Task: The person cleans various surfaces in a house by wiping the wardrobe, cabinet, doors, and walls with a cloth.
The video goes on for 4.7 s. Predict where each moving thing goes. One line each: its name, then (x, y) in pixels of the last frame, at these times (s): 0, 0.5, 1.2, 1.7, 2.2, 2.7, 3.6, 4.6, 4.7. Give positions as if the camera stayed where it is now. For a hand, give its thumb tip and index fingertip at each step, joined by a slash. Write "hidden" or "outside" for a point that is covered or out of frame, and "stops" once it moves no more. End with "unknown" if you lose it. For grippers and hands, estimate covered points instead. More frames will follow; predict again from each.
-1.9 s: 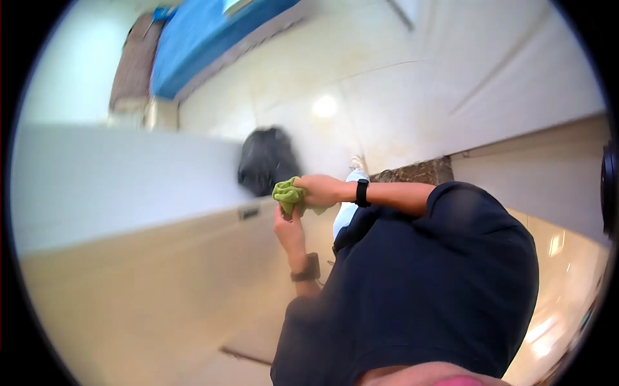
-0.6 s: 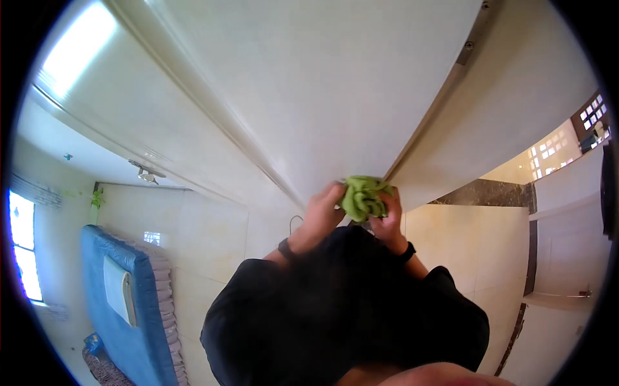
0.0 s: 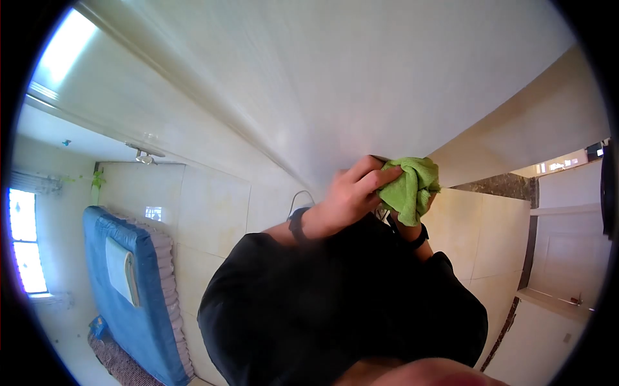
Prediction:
green cleaning cloth: (409, 188) (407, 189) (328, 183) (190, 163) (218, 162) (162, 157) (227, 176) (289, 179) (294, 177)
left hand: (387, 186)/(401, 169) (388, 197)/(397, 177) (307, 192)/(305, 171) (185, 168)/(178, 155) (200, 167)/(192, 154) (156, 159)/(151, 151) (217, 172)/(216, 167) (277, 183)/(272, 166) (280, 181)/(275, 164)
right hand: (418, 182)/(403, 170) (393, 195)/(409, 177) (323, 188)/(348, 175) (196, 172)/(193, 155) (225, 167)/(239, 158) (168, 167)/(164, 154) (234, 186)/(238, 173) (297, 192)/(301, 174) (301, 191)/(307, 171)

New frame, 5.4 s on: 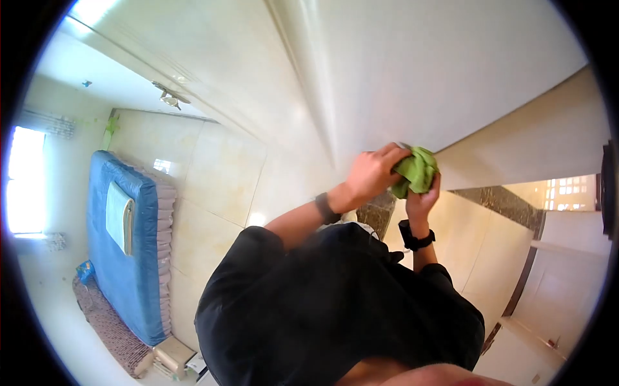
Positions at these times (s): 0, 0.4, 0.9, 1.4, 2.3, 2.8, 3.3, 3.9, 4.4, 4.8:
green cleaning cloth: (415, 171) (449, 164) (425, 174) (530, 175) (531, 193) (528, 191) (531, 186) (504, 190) (548, 178) (520, 183)
left hand: (401, 172)/(408, 153) (429, 164)/(438, 143) (410, 177)/(417, 159) (520, 175)/(535, 164) (526, 190)/(532, 185) (516, 194)/(527, 183) (521, 190)/(531, 179) (495, 193)/(501, 181) (538, 183)/(550, 180) (515, 192)/(521, 186)
right hand: (412, 175)/(424, 161) (444, 164)/(453, 150) (417, 176)/(425, 159) (518, 184)/(534, 168) (528, 197)/(535, 182) (525, 195)/(534, 180) (525, 190)/(532, 179) (500, 192)/(507, 183) (546, 184)/(551, 167) (520, 186)/(520, 174)

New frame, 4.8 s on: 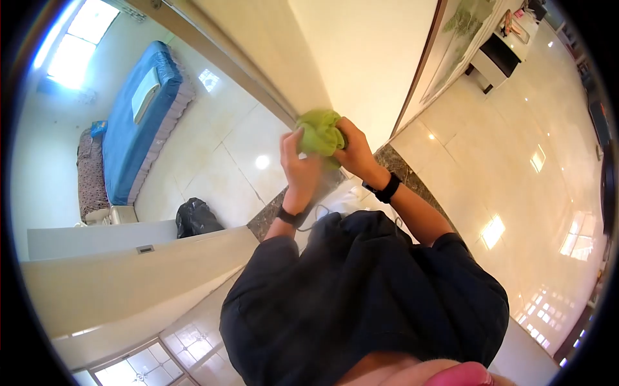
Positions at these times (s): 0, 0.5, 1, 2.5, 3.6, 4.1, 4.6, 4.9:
green cleaning cloth: (320, 134) (388, 41) (419, 54) (381, 32) outside (464, 24) outside (471, 18)
left hand: (311, 143)/(302, 128) (381, 59)/(372, 34) (414, 68)/(412, 48) (373, 44)/(356, 37) (479, 4)/outside (461, 28)/(450, 20) outside (469, 24)/(465, 14)
right hand: (324, 143)/(327, 125) (384, 48)/(391, 28) (412, 69)/(413, 46) (400, 40)/(388, 11) (478, 5)/outside (470, 28)/(464, 13) outside (472, 23)/(470, 15)

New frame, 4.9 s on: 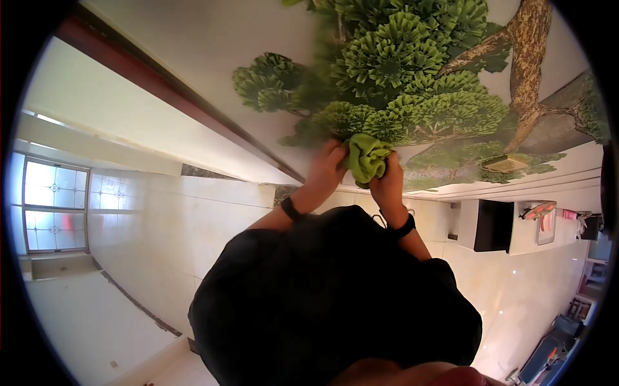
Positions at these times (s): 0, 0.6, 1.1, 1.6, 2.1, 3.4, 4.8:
green cleaning cloth: (368, 158) (375, 120) (347, 151) (269, 109) (299, 154) (422, 166) (464, 167)
left hand: (345, 162)/(347, 146) (345, 129)/(342, 105) (327, 155)/(327, 139) (250, 125)/(238, 99) (288, 157)/(283, 143) (410, 167)/(402, 153) (456, 168)/(452, 154)
right hand: (368, 164)/(379, 153) (368, 137)/(391, 114) (352, 163)/(360, 142) (276, 132)/(291, 98) (304, 165)/(317, 146) (431, 180)/(443, 158) (469, 179)/(480, 161)

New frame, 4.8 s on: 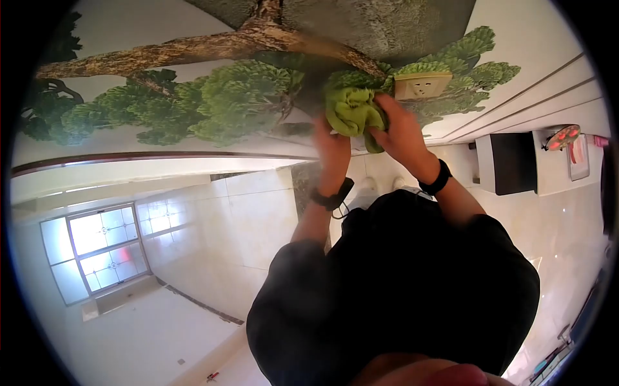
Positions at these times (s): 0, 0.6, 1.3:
green cleaning cloth: (355, 114) (374, 80) (550, 96)
left hand: (348, 118)/(334, 107) (355, 87)/(332, 70) (539, 100)/(547, 83)
right hand: (369, 125)/(373, 100) (381, 99)/(394, 65) (538, 98)/(546, 86)

